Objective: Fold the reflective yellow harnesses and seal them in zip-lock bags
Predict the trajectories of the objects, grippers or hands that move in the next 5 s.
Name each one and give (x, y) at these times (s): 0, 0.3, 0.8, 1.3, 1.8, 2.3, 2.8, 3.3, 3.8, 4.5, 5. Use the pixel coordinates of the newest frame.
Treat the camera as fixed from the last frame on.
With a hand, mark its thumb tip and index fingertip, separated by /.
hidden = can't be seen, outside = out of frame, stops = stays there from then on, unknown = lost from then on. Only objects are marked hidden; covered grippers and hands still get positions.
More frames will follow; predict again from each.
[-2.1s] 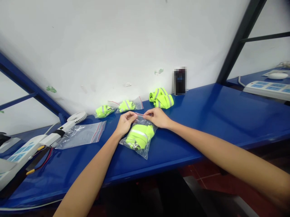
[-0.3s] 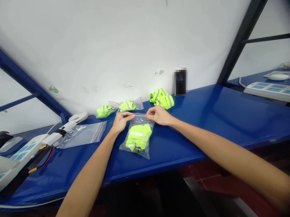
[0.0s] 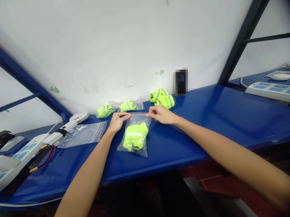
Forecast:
yellow harness in zip-lock bag: (135, 136) (134, 137) (115, 115) (118, 104) stops
reflective yellow harness: (166, 101) (166, 101) (166, 101) (166, 101) (164, 109) (140, 124) (144, 126) (146, 140) (151, 146) (148, 147) (152, 149)
left hand: (131, 116)/(131, 117) (132, 115)/(131, 116) (119, 107)/(128, 111) (128, 112)/(132, 115) (130, 113)/(133, 116) (132, 114)/(136, 113) (140, 120)/(131, 103) (128, 109)/(131, 109) (130, 111)/(134, 106) (133, 112)/(132, 108) (136, 118)/(138, 111)
right hand: (147, 116)/(152, 118) (147, 117)/(155, 119) (129, 89)/(127, 97) (158, 87)/(160, 90) (164, 107)/(159, 103) (145, 122)/(135, 114) (146, 109)/(145, 101) (142, 120)/(139, 105) (144, 108)/(143, 105) (146, 123)/(138, 107) (144, 113)/(144, 107)

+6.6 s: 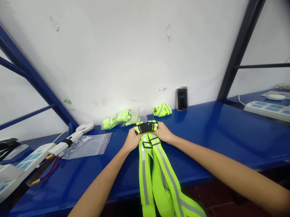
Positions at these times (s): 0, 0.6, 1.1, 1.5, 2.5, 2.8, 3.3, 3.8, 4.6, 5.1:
left hand: (146, 132)/(146, 128) (147, 132)/(147, 127) (146, 131)/(145, 125) (140, 127)/(144, 126) (146, 130)/(147, 127) (147, 130)/(148, 127) (146, 131)/(147, 126) (146, 133)/(146, 125) (147, 131)/(143, 126) (140, 124)/(141, 123)
right hand: (147, 130)/(145, 126) (149, 131)/(149, 113) (147, 128)/(143, 124) (148, 126)/(149, 112) (148, 132)/(142, 124) (150, 131)/(143, 123) (149, 127)/(142, 124) (148, 128)/(147, 120) (149, 127)/(149, 123) (151, 128)/(146, 121)

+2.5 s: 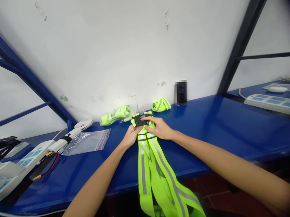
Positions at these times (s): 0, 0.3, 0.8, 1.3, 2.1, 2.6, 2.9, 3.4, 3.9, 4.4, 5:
reflective yellow harness: (154, 159) (154, 159) (155, 159) (154, 159) (155, 160) (154, 159) (153, 158) (153, 157) (152, 158) (149, 153) (154, 145)
left hand: (144, 126)/(146, 122) (145, 126)/(146, 123) (145, 126)/(146, 121) (144, 129)/(145, 120) (146, 126)/(142, 122) (138, 120)/(139, 119) (140, 123)/(138, 118) (142, 125)/(138, 116) (144, 127)/(138, 116) (149, 130)/(135, 115) (149, 137)/(149, 139)
right hand: (146, 127)/(140, 120) (148, 127)/(141, 119) (147, 123)/(140, 119) (146, 124)/(145, 115) (147, 122)/(147, 119) (149, 123)/(145, 117) (146, 126)/(146, 115) (148, 126)/(145, 115) (146, 124)/(145, 113) (150, 117)/(150, 111) (160, 108)/(162, 103)

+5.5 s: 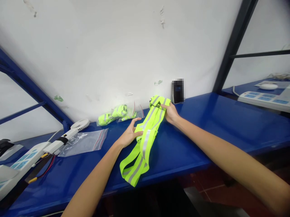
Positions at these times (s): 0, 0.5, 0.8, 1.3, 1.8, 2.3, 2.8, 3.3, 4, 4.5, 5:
reflective yellow harness: (146, 136) (147, 154) (144, 155) (143, 154) (143, 157) (145, 157) (149, 152) (145, 149) (143, 133) (143, 135) (146, 136)
left hand: (145, 132)/(142, 120) (142, 123)/(144, 121) (142, 128)/(145, 124) (149, 130)/(148, 129) (145, 128)/(145, 125) (137, 124)/(144, 123) (141, 130)/(142, 123) (136, 127)/(134, 119) (129, 117)/(126, 115) (133, 119)/(129, 115) (139, 123)/(134, 116)
right hand: (161, 105)/(163, 101) (146, 117)/(147, 110) (145, 118)/(146, 111) (144, 117)/(144, 112) (145, 126)/(141, 121) (149, 129)/(141, 124) (142, 128)/(140, 120) (145, 123)/(140, 117) (148, 116)/(142, 110) (143, 121)/(141, 114) (142, 123)/(141, 120)

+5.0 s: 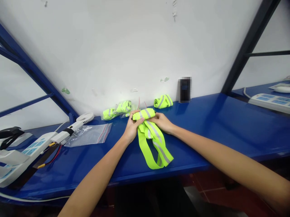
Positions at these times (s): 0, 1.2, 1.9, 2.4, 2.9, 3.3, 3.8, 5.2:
reflective yellow harness: (150, 133) (147, 132) (145, 131) (145, 130) (146, 130) (146, 131) (147, 123) (148, 124)
left hand: (144, 119)/(139, 112) (141, 120)/(137, 113) (141, 124)/(135, 113) (144, 124)/(139, 110) (138, 113)/(139, 109) (139, 115)/(142, 115) (146, 128)/(138, 106) (148, 133)/(149, 119)
right hand: (146, 119)/(145, 116) (146, 121)/(147, 119) (148, 119)/(144, 117) (147, 121)/(145, 112) (147, 122)/(145, 114) (148, 124)/(145, 115) (150, 116)/(150, 109) (149, 118)/(151, 112)

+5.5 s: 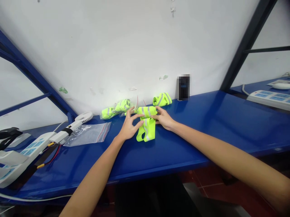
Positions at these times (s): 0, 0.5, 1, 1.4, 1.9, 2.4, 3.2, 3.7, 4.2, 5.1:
reflective yellow harness: (147, 122) (147, 126) (147, 128) (146, 130) (144, 131) (144, 131) (143, 128) (145, 130) (145, 130) (144, 127)
left hand: (143, 121)/(144, 116) (147, 123)/(150, 125) (148, 131)/(151, 128) (147, 134)/(151, 131) (138, 124)/(140, 124) (134, 130)/(142, 120) (142, 127)/(145, 119) (142, 137)/(145, 117) (142, 129)/(145, 117) (140, 126)/(146, 116)
right hand: (150, 117)/(151, 110) (153, 120)/(149, 115) (156, 122)/(143, 113) (154, 124)/(142, 119) (152, 136)/(140, 121) (153, 147)/(140, 120) (145, 131)/(140, 122) (148, 130)/(141, 120) (147, 132)/(141, 121) (147, 123)/(140, 118)

